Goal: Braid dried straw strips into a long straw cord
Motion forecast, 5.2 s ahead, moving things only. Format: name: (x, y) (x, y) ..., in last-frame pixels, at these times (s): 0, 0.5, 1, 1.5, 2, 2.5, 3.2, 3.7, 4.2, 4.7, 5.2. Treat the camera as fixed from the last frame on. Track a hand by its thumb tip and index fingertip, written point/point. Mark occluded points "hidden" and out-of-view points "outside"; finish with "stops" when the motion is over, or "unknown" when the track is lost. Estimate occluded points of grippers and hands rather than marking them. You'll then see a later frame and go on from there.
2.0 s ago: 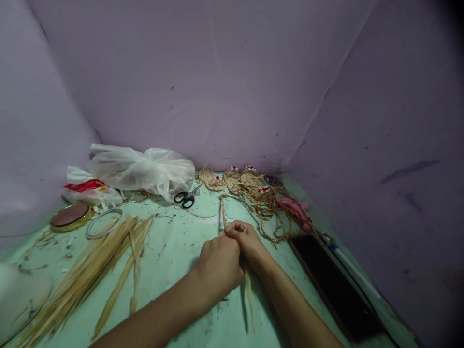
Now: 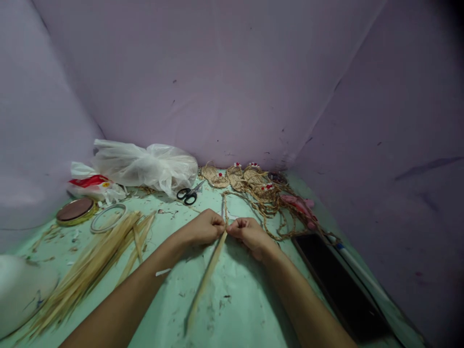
right hand: (226, 229)/(234, 233) (230, 235)/(228, 233) (229, 238)/(229, 235) (228, 237)/(229, 238) (226, 243)/(227, 245) (231, 229)/(231, 233) (230, 236)/(229, 236) (229, 237)/(230, 239) (231, 239)/(229, 241) (227, 247)/(224, 249) (223, 236)/(225, 239)

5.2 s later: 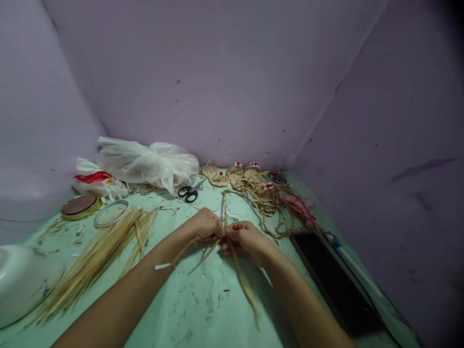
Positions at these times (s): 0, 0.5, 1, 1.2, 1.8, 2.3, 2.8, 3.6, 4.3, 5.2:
narrow dried straw strip: (141, 253) (141, 253) (141, 253) (135, 268) (165, 274) (162, 257) (196, 274) (189, 265) (211, 288) (241, 274)
wide dried straw strip: (130, 261) (130, 261) (130, 261) (120, 269) (153, 262) stops
left hand: (223, 234)/(223, 235) (217, 235)/(219, 239) (147, 207)/(147, 208) (148, 215)/(145, 215) (149, 223)/(139, 223) (184, 219)/(182, 225) (219, 237)/(218, 237) (221, 234)/(220, 236) (220, 236)/(221, 238) (235, 235)/(224, 241)

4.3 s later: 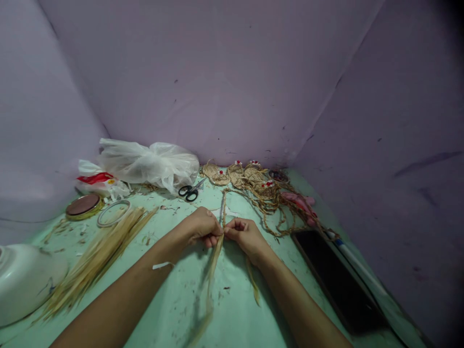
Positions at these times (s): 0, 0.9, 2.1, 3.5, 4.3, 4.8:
narrow dried straw strip: (211, 285) (241, 272) hidden (217, 277) stops
wide dried straw strip: (153, 261) (153, 261) (153, 261) (153, 261) (195, 274) (195, 280)
left hand: (220, 234)/(221, 236) (235, 233)/(224, 239) (226, 234)/(220, 238) (154, 215)/(155, 217) (215, 232)/(214, 236) (211, 236)/(216, 236)
right hand: (223, 231)/(227, 233) (221, 231)/(226, 235) (229, 241)/(224, 245) (223, 235)/(226, 238) (225, 230)/(229, 232) (224, 231)/(225, 234)

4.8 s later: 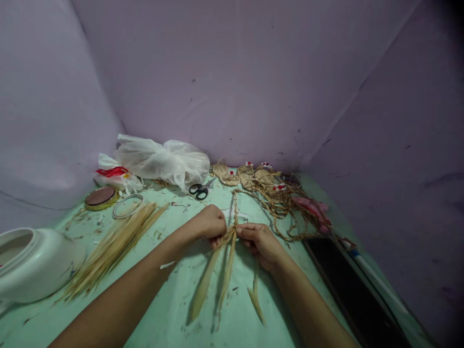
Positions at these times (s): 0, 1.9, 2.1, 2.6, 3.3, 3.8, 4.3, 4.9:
narrow dried straw strip: (227, 276) (232, 277) (233, 276) (230, 279) (231, 279) (231, 279) (230, 277) (218, 269)
wide dried straw strip: (207, 276) (215, 270) (215, 269) (200, 254) (196, 261) (199, 271) (213, 283) (251, 285)
left hand: (221, 235)/(226, 236) (155, 192)/(148, 191) (221, 220)/(213, 227) (231, 233)/(227, 233) (236, 233)/(226, 242) (237, 231)/(226, 239) (232, 233)/(228, 236) (240, 233)/(229, 233)

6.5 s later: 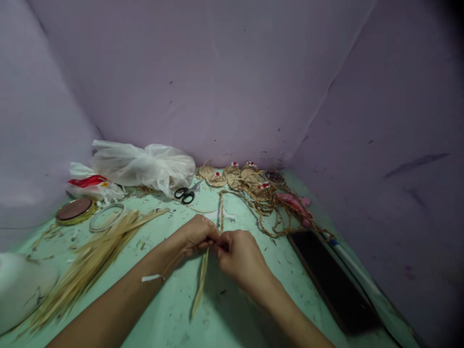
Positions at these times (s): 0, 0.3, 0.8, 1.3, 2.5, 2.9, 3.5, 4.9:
narrow dried straw strip: (202, 277) (197, 285) (200, 285) (199, 286) (197, 284) (193, 287) hidden (206, 289)
wide dried straw strip: (246, 285) (245, 288) (240, 278) (249, 302) (249, 294) (263, 291) hidden hidden
right hand: (220, 250)/(217, 255) (227, 233)/(229, 236) (235, 278)/(243, 283) (237, 283)/(243, 290) (243, 241)/(242, 236) (221, 242)/(220, 249) (224, 243)/(224, 244) (226, 262)/(222, 266)

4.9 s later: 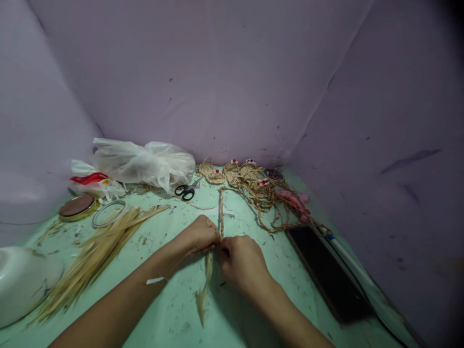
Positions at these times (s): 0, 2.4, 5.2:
braided straw cord: (221, 221) (223, 233) (218, 234)
right hand: (225, 255)/(221, 259) (230, 253)/(230, 255) (220, 264)/(220, 266)

